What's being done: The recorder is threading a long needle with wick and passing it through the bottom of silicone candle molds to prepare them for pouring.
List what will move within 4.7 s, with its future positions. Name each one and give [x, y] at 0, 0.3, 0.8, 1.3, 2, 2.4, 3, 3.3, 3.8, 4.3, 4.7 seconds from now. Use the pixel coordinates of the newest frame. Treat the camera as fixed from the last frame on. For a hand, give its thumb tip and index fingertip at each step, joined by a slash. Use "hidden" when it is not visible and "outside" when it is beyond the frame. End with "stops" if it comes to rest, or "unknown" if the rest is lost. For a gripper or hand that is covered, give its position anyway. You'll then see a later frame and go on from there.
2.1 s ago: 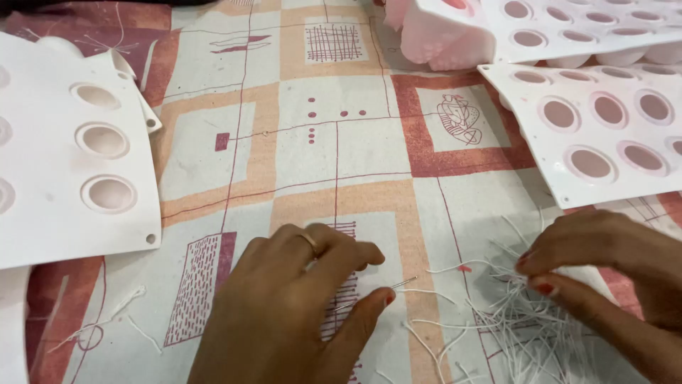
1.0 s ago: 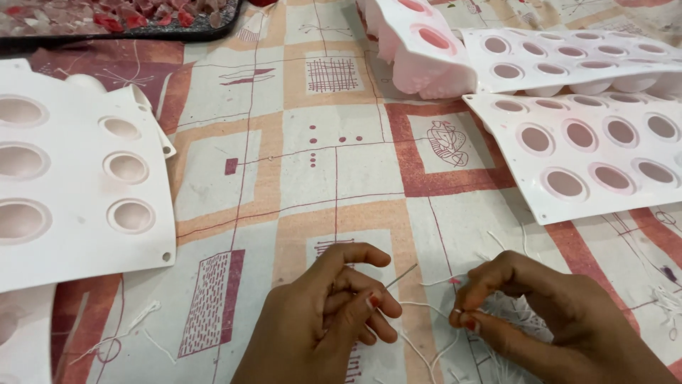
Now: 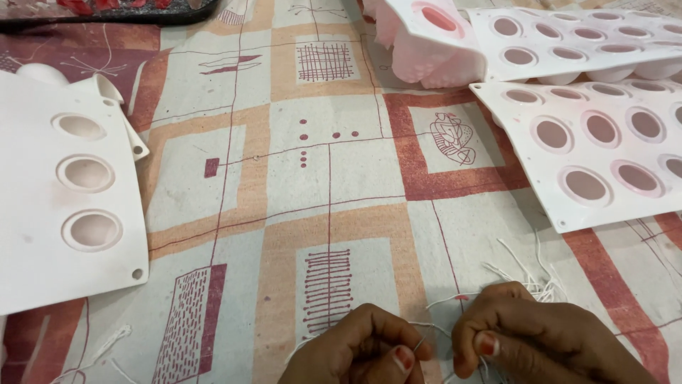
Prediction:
long metal needle: [417, 347] [412, 345] [417, 354] [421, 358] [426, 365] [427, 364] [416, 347] [412, 341] [416, 343] [440, 367] [434, 371]
short white wick: [482, 363] [481, 355] [455, 375] outside outside outside [471, 376] [481, 377] [479, 382] outside outside
left hand: [408, 348]/[412, 350] [406, 348]/[411, 338] [413, 364]/[416, 352] [414, 368]/[419, 361] outside/[427, 382] [425, 380]/[428, 377] [406, 361]/[415, 354] [404, 348]/[409, 348] [410, 349]/[414, 352] [434, 382]/[429, 368] outside/[418, 373]
right hand: [478, 341]/[478, 356] [483, 322]/[473, 334] [468, 349]/[470, 309] [457, 379]/[489, 331] outside/[465, 340] [449, 383]/[446, 359] [478, 340]/[476, 338] [485, 334]/[491, 331] [486, 341]/[495, 337] [464, 346]/[451, 342] [463, 357]/[454, 343]

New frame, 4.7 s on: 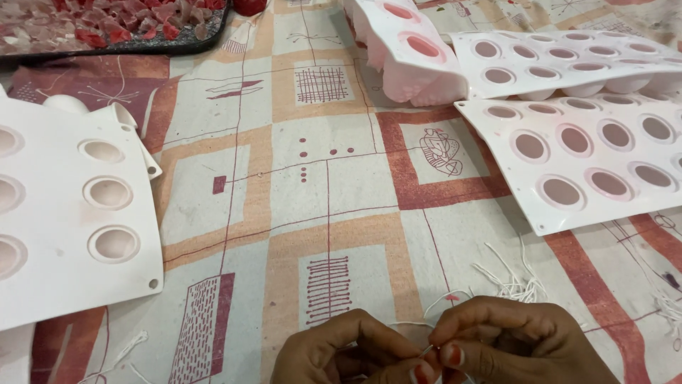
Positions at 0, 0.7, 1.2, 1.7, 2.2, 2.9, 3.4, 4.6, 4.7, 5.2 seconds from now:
long metal needle: [425, 352] [431, 355] [430, 355] [430, 355] [428, 349] [431, 348] [430, 348] [414, 334] [413, 337] [428, 344]
left hand: [418, 364]/[411, 356] [428, 364]/[406, 356] [426, 366]/[406, 357] [424, 364]/[409, 351] [419, 358]/[409, 345] [423, 359]/[410, 347] [420, 356]/[410, 352] [406, 346]/[406, 342] [406, 345]/[404, 337] [419, 353]/[414, 349]
right hand: [455, 346]/[447, 334] [451, 349]/[440, 348] [452, 350]/[440, 349] [452, 348]/[442, 349] [452, 343]/[443, 336] [450, 342]/[447, 345] [450, 341]/[446, 347] [448, 334]/[433, 321] [449, 334]/[438, 316] [449, 342]/[446, 343]

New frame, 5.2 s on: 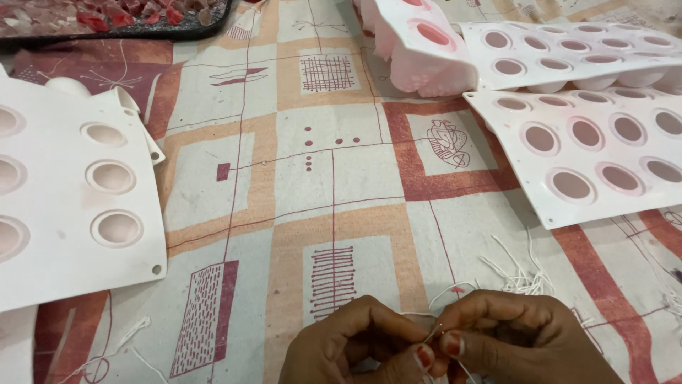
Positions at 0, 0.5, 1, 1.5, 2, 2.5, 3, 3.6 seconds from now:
long metal needle: [430, 336] [435, 339] [437, 337] [434, 337] [430, 342] [434, 271] [436, 234] [430, 252]
short white wick: [462, 367] [461, 367] [463, 366] [456, 356] [439, 363] [457, 304] [461, 258] [453, 282]
left hand: [421, 345]/[416, 341] [426, 348]/[418, 338] [420, 349]/[415, 345] [424, 352]/[417, 350] [423, 368]/[421, 360] [449, 333]/[450, 332] [471, 275]/[468, 277] [464, 288]/[457, 288]
right hand: [451, 335]/[447, 336] [450, 338]/[447, 331] [451, 339]/[448, 331] [451, 341]/[442, 325] [452, 370]/[441, 353] [486, 326]/[475, 312] [495, 269]/[501, 266] [490, 306]/[481, 248]

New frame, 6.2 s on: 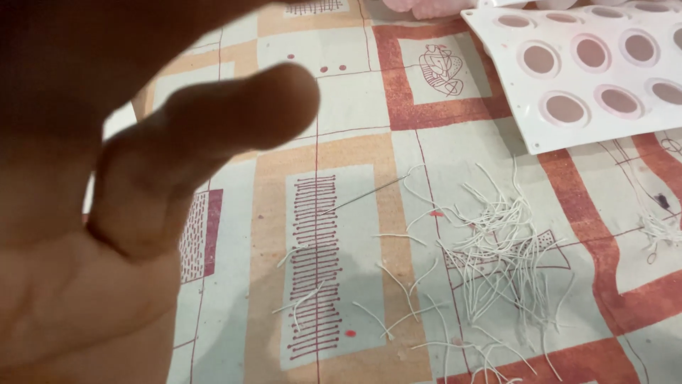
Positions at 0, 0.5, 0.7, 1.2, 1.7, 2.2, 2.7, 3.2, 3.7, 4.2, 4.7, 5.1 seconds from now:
long metal needle: [364, 195] [364, 195] [364, 195] [364, 195] [402, 174] [428, 181] [463, 187] [452, 153] [482, 141] [481, 189] [448, 227] [432, 212]
short white wick: [413, 186] [413, 186] [413, 186] [413, 186] [424, 182] [444, 175] [461, 179] [503, 147] [556, 142] [569, 224] [515, 292] [468, 271]
white fifteen-cavity silicone mold: outside outside outside outside outside outside outside outside outside [162, 160] [158, 172] [155, 176]

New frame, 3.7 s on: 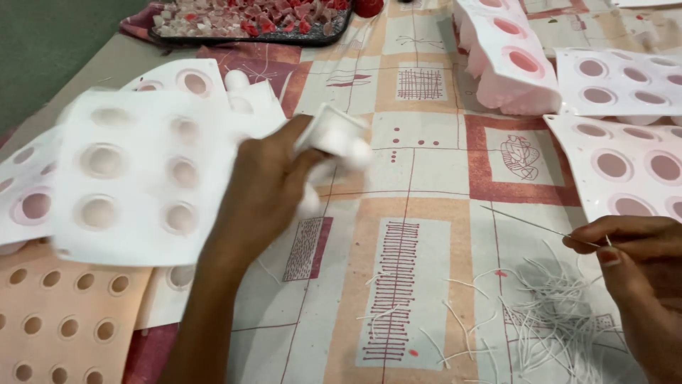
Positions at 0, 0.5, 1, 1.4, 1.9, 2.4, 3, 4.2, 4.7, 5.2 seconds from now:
long metal needle: [538, 226] [535, 270] [499, 301] [483, 283] [460, 249] [450, 228] hidden [461, 259] [481, 258] [526, 248]
short white wick: [607, 241] [618, 316] [562, 368] [518, 341] [477, 296] [474, 276] hidden hidden hidden hidden
white fifteen-cavity silicone mold: [186, 171] [316, 212] [312, 219] [309, 220] [314, 226] [316, 234] [325, 259] [349, 253] [330, 242] [329, 242]
left hand: [313, 157]/[319, 134] [412, 218]/[425, 221] [413, 217]/[404, 239] [415, 221]/[427, 220] [429, 229]/[440, 211] [419, 206]/[432, 208] [457, 247]/[453, 232] [499, 318]/[505, 236] [459, 323]/[479, 270] [456, 330]/[475, 271]
right hand: [608, 238]/[593, 234] [597, 304]/[595, 300] [558, 356]/[547, 339] [527, 351]/[518, 339] [482, 310]/[500, 304] [484, 297]/[495, 298] [500, 304]/[517, 264] [485, 295]/[481, 279] [504, 289]/[504, 282] [558, 273]/[568, 273]

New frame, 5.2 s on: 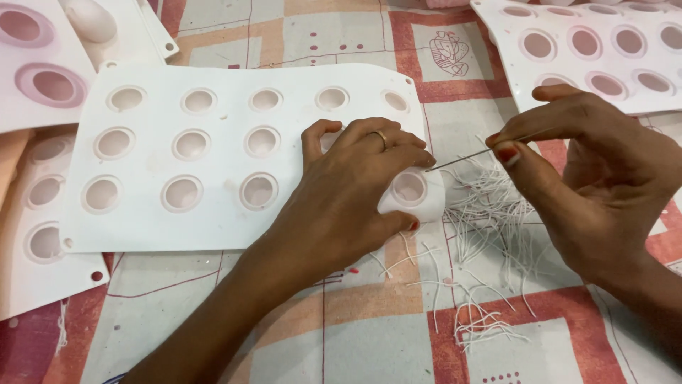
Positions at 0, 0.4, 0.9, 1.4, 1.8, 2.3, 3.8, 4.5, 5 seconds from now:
long metal needle: [474, 155] [484, 147] [477, 147] [481, 142] [483, 141] [490, 140] [527, 109] [508, 124] [494, 138]
white fifteen-cavity silicone mold: [259, 149] [261, 152] [265, 151] [265, 151] [266, 153] [272, 156] outside [233, 106] [228, 100]
left hand: [410, 229]/[425, 165] [412, 196]/[418, 189] [412, 186]/[401, 207] [413, 197]/[410, 205] [403, 183]/[397, 199] [418, 181]/[410, 171] outside [215, 204]/[232, 162] [189, 195]/[204, 152]
right hand: [505, 147]/[515, 145] [527, 134]/[530, 135] [512, 136]/[517, 136] [520, 131]/[522, 132] [521, 128]/[526, 127] [529, 126]/[533, 121] [586, 75]/[579, 72] [559, 94]/[548, 92] [537, 110]/[525, 107]

